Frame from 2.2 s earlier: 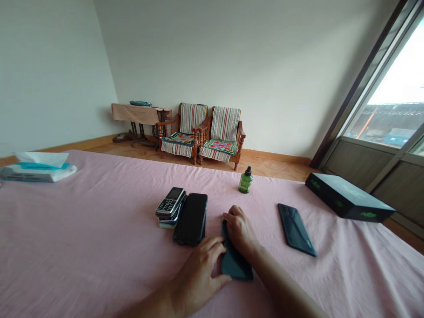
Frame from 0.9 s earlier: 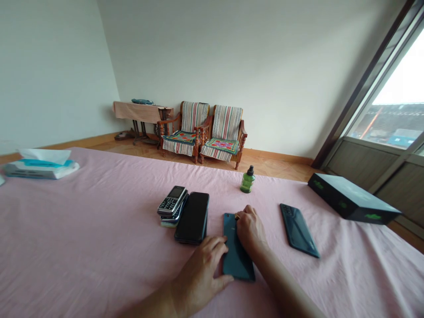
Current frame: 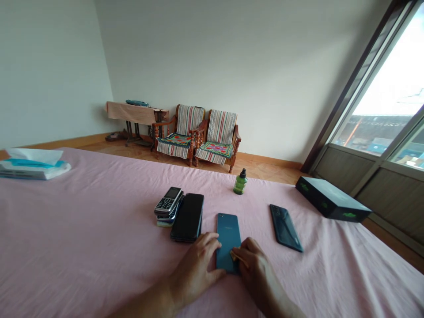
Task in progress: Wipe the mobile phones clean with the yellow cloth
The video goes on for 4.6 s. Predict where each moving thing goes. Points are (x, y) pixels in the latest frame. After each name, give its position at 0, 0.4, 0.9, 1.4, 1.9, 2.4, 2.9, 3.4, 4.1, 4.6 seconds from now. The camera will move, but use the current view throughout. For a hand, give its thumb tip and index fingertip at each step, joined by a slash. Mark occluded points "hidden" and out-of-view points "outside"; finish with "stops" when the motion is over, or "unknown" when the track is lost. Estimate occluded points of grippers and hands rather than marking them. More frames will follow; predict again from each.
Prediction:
yellow cloth: (234, 255) (225, 215) (224, 247) (232, 221) (230, 241) (221, 239) (238, 243) (245, 246) stops
left hand: (222, 274)/(226, 250) (223, 275)/(226, 252) (222, 274)/(228, 248) (221, 277)/(225, 251) (220, 274)/(226, 251) (221, 273)/(226, 248) (220, 274)/(229, 252) (218, 256)/(226, 237) (217, 255)/(223, 232) (218, 256)/(221, 233)
right hand: (244, 259)/(230, 263) (230, 216)/(222, 220) (234, 249)/(224, 255) (238, 221)/(230, 226) (238, 241)/(229, 249) (231, 240)/(221, 247) (240, 244)/(230, 245) (243, 231)/(237, 230) stops

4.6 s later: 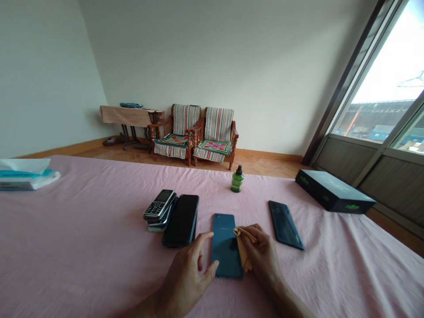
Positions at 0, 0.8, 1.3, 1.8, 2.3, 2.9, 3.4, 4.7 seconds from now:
yellow cloth: (243, 248) (243, 229) (220, 217) (234, 282) (243, 253) (227, 212) (213, 245) (270, 266)
teal-backed smartphone: (226, 244) (226, 244) (225, 246) (225, 243) (225, 243) (215, 237) (210, 230) (239, 234)
left hand: (213, 261)/(215, 236) (217, 276)/(221, 256) (217, 281)/(221, 257) (215, 277)/(221, 253) (218, 276)/(222, 250) (208, 270)/(219, 233) (206, 263)/(215, 245) (237, 241)/(232, 246)
right hand: (240, 231)/(234, 229) (243, 225)/(236, 223) (225, 216)/(216, 217) (235, 273)/(225, 279) (234, 234)/(229, 235) (227, 202)/(219, 200) (216, 242)/(202, 235) (270, 248)/(260, 245)

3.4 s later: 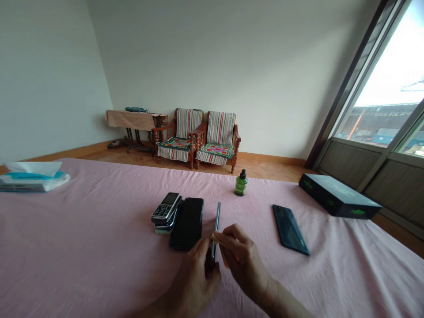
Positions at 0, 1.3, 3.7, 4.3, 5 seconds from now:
yellow cloth: (220, 247) (276, 269) hidden (301, 224) (301, 228)
teal-backed smartphone: (216, 233) (245, 237) (288, 226) stops
left hand: (213, 266)/(221, 248) (243, 243)/(237, 249) (288, 231)/(282, 227) (286, 239)/(286, 231) (279, 238)/(280, 224)
right hand: (222, 244)/(209, 237) (275, 251)/(265, 249) unknown

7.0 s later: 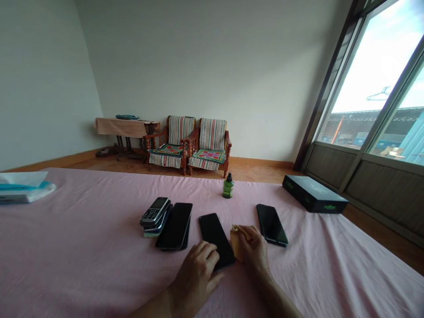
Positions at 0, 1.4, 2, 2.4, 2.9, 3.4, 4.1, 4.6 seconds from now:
yellow cloth: (237, 242) (223, 222) (222, 223) (216, 234) (217, 237) (215, 227) (217, 270) (216, 226)
smartphone with iridescent blue back: (216, 238) (221, 252) (223, 254) (221, 252) (221, 252) (222, 254) (221, 246) (222, 253)
left hand: (216, 273)/(222, 262) (215, 293)/(221, 260) (216, 297)/(222, 263) (215, 294)/(221, 266) (215, 293)/(221, 265) (217, 294)/(222, 264) (211, 282)/(217, 247) (213, 286)/(213, 233)
right hand: (240, 230)/(235, 229) (229, 225)/(219, 228) (229, 227)/(217, 227) (226, 240)/(213, 239) (224, 241)/(213, 240) (219, 226)/(212, 231) (227, 271)/(212, 271) (220, 227)/(210, 229)

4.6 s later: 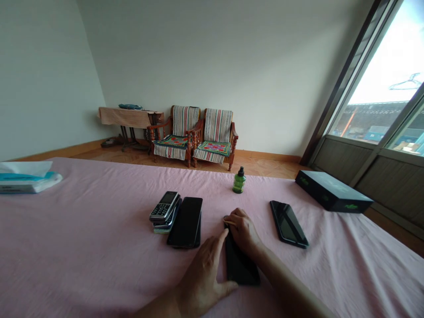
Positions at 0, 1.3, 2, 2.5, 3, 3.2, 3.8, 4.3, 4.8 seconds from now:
yellow cloth: (229, 223) (248, 251) (246, 236) (236, 283) (245, 293) (249, 289) (251, 284) (243, 244) (226, 216)
smartphone with iridescent blue back: (240, 254) (240, 248) (239, 248) (239, 244) (239, 246) (240, 248) (239, 247) (239, 248) (239, 252)
left hand: (230, 288)/(228, 232) (234, 289)/(236, 247) (234, 290)/(234, 247) (228, 285)/(235, 248) (232, 292)/(236, 248) (231, 293)/(236, 248) (222, 288)/(235, 246) (236, 293)/(236, 248) (238, 295)/(236, 249)
right hand: (233, 224)/(223, 226) (254, 254)/(239, 250) (250, 238)/(238, 237) (238, 276)/(230, 291) (245, 285)/(243, 305) (248, 287)/(246, 305) (256, 289)/(251, 306) (248, 247)/(235, 246) (231, 215)/(222, 219)

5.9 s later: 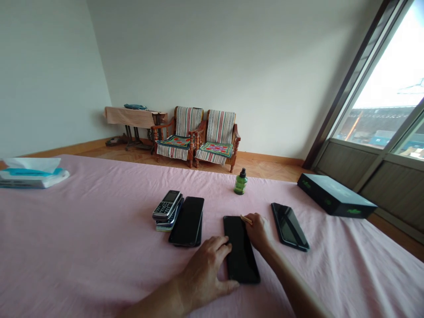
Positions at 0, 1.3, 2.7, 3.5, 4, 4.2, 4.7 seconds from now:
yellow cloth: (246, 220) (222, 216) (242, 276) (265, 295) (257, 256) (269, 264) (247, 234)
smartphone with iridescent blue back: (240, 248) (239, 253) (242, 244) (244, 250) (244, 249) (244, 248) (225, 245)
left hand: (236, 293)/(235, 247) (237, 294)/(237, 254) (232, 288)/(237, 244) (234, 287)/(242, 249) (234, 291)/(245, 258) (235, 292)/(246, 255) (231, 258)/(229, 229)
right hand: (249, 220)/(243, 224) (227, 216)/(219, 219) (251, 280)/(235, 284) (265, 292)/(260, 302) (260, 261)/(252, 261) (254, 250)/(252, 251) (242, 224)/(238, 224)

